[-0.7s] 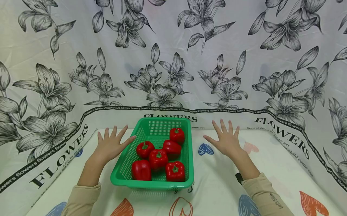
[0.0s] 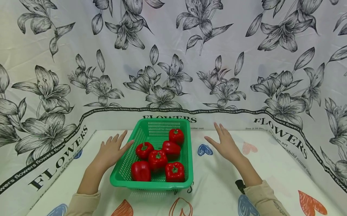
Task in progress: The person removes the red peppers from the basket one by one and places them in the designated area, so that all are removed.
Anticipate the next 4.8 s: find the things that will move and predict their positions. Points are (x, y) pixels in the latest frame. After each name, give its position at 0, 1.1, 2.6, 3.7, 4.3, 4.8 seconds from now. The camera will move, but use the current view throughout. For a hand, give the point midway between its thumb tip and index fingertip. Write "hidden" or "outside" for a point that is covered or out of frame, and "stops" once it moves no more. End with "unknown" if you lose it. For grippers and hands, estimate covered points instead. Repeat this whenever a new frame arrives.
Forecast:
left hand: (125, 137) (124, 146) (121, 148) stops
right hand: (208, 130) (198, 136) (169, 142) (152, 149) (150, 153) (151, 154)

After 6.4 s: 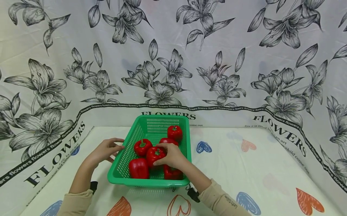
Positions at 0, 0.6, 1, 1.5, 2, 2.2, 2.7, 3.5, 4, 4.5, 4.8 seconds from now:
red bell pepper: (156, 156) (157, 154) (160, 151) (168, 144) (181, 137) (186, 134) (200, 134) (212, 144) stops
right hand: (150, 155) (153, 151) (155, 148) (165, 140) (179, 134) (186, 132) (201, 132) (211, 141) unknown

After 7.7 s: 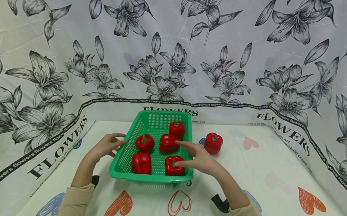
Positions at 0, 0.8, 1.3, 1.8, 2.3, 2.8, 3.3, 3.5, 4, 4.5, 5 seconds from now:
red bell pepper: (175, 166) (175, 166) (174, 165) (172, 165) (171, 163) (173, 156) (179, 147) (184, 142) (199, 133) (214, 129) (229, 130)
right hand: (172, 153) (165, 160) (165, 166) (163, 164) (164, 158) (168, 150) (178, 141) (184, 137) (201, 128) (218, 124) (233, 124)

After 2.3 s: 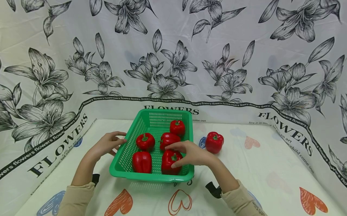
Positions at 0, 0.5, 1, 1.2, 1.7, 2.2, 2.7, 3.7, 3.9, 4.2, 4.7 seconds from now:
red bell pepper: (171, 162) (173, 155) (180, 146) (185, 142) (200, 133) (216, 129) (230, 130) (237, 144) (237, 145) (235, 145) (234, 143)
right hand: (164, 157) (169, 149) (179, 140) (185, 136) (202, 127) (219, 123) (234, 124) (239, 138) (238, 139) (236, 139) (233, 136)

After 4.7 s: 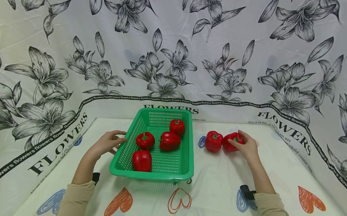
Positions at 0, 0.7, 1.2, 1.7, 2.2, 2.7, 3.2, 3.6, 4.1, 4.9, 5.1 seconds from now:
right hand: (232, 135) (232, 133) (232, 133) (232, 132) (230, 129) (221, 127) (206, 129) (192, 132) (177, 135) (157, 142) (154, 143)

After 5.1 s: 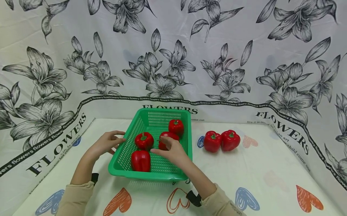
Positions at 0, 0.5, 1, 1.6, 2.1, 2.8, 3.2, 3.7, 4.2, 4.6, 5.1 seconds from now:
red bell pepper: (140, 161) (140, 161) (140, 161) (140, 161) (140, 161) (139, 161) (139, 162) (139, 161) (138, 161) (138, 158) (144, 154)
right hand: (153, 143) (144, 148) (142, 153) (139, 156) (136, 157) (135, 158) (136, 158) (135, 160) (134, 158) (135, 154) (141, 151)

